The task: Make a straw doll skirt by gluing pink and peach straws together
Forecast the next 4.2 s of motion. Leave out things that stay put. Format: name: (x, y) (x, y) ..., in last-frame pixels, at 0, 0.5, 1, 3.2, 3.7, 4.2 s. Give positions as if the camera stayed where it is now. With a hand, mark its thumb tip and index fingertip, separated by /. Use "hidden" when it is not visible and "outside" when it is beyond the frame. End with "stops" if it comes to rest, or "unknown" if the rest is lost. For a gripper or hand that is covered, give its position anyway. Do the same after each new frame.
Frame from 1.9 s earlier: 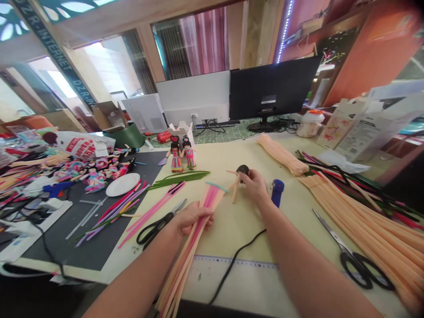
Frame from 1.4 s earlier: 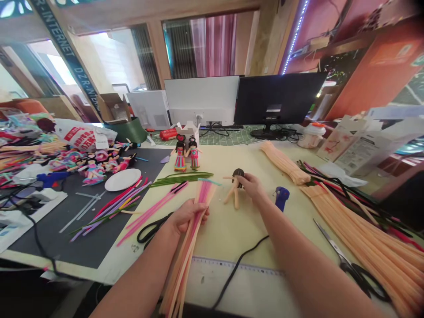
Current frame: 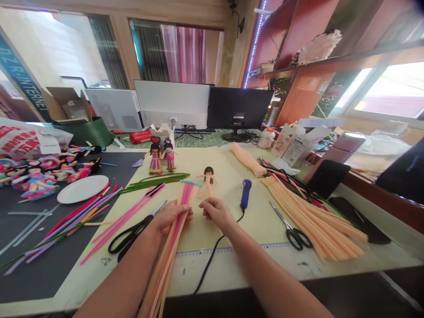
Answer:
bundle of pink and peach straws with teal band: (172, 235) (174, 233) (175, 232) hidden (178, 234) (184, 226)
right hand: (201, 202)/(199, 208) (233, 193)/(229, 197) (208, 204)/(207, 209) unknown

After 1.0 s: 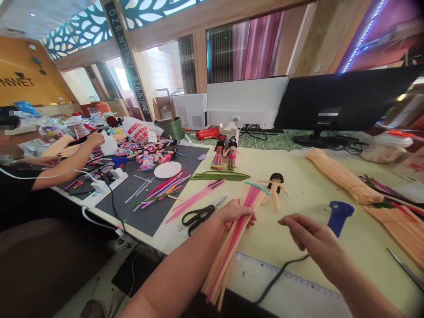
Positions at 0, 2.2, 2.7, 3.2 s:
bundle of pink and peach straws with teal band: (235, 232) hidden (239, 236) (246, 230)

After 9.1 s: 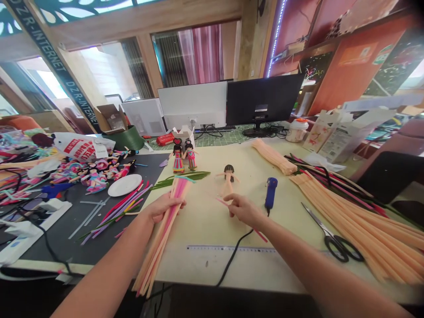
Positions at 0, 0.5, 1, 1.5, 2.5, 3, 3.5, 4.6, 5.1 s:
bundle of pink and peach straws with teal band: (166, 225) (190, 228) (193, 233) (193, 231) (191, 233) (190, 227) (188, 222) (203, 212) (204, 216)
single pink straw: (240, 216) (215, 213) (223, 223) (223, 220) (221, 225) (217, 217) (214, 212) stops
blue hot glue gun: (271, 192) (271, 192) (271, 192) (268, 191) (268, 196) (268, 196) (274, 194) (241, 196) (247, 195)
left hand: (186, 201)/(184, 201) (212, 204)/(211, 207) (215, 208)/(213, 209) (213, 207)/(211, 209) (214, 209)/(211, 209) (211, 205)/(208, 206) (209, 201)/(205, 201) (220, 206)/(216, 204) (221, 210)/(219, 208)
right hand: (231, 207)/(223, 201) (221, 214)/(217, 215) (238, 200)/(237, 203) (268, 187)/(280, 189) (246, 232)/(248, 239) (285, 211)/(292, 218) (270, 194)/(270, 194) (240, 212)/(232, 198) (244, 211)/(235, 197)

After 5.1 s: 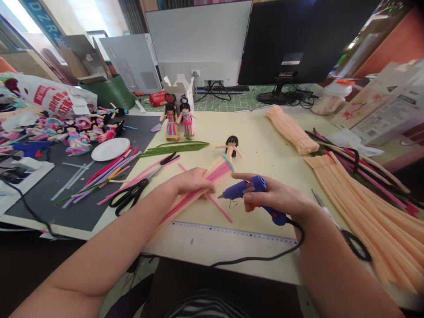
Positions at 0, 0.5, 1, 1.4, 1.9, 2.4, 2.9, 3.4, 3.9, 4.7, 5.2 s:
blue hot glue gun: (255, 188) (262, 198) (254, 201) (253, 201) (253, 202) (255, 205) (259, 209) (262, 212) (258, 209) (248, 205) (247, 202)
right hand: (243, 196)/(234, 177) (242, 197)/(232, 177) (238, 200)/(230, 181) (238, 200)/(230, 182) (237, 200)/(229, 182) (238, 203)/(230, 184) (240, 206)/(232, 184) (244, 211)/(232, 190) (241, 206)/(231, 187) (235, 203)/(228, 188) (235, 200)/(227, 184)

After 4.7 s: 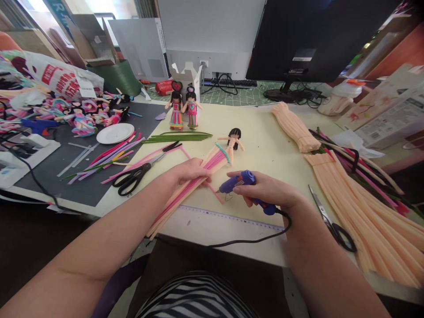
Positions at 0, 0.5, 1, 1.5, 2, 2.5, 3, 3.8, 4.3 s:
blue hot glue gun: (246, 181) (246, 179) (248, 181) (251, 185) (253, 189) (248, 185) (242, 178) (243, 180) (238, 176)
right hand: (234, 189)/(228, 176) (233, 185)/(227, 172) (235, 188)/(228, 175) (238, 193)/(231, 179) (239, 197)/(233, 183) (236, 192)/(229, 179) (229, 186)/(225, 175) (230, 188)/(225, 177) (226, 184)/(222, 182)

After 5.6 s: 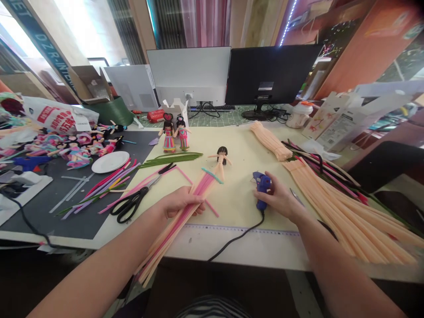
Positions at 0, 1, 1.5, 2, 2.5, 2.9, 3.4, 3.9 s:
bundle of pink and peach straws with teal band: (182, 217) (189, 227) (191, 226) (191, 226) (192, 226) (191, 226) (187, 226) (196, 217)
left hand: (207, 200)/(202, 203) (221, 214)/(218, 213) (221, 213)/(208, 212) (221, 213)/(208, 209) (220, 212)/(205, 209) (219, 212)/(205, 209) (208, 210)/(203, 206) (213, 216)/(210, 220)
right hand: (254, 191)/(264, 172) (221, 199)/(223, 200) (223, 197)/(228, 196) (227, 199)/(224, 193) stops

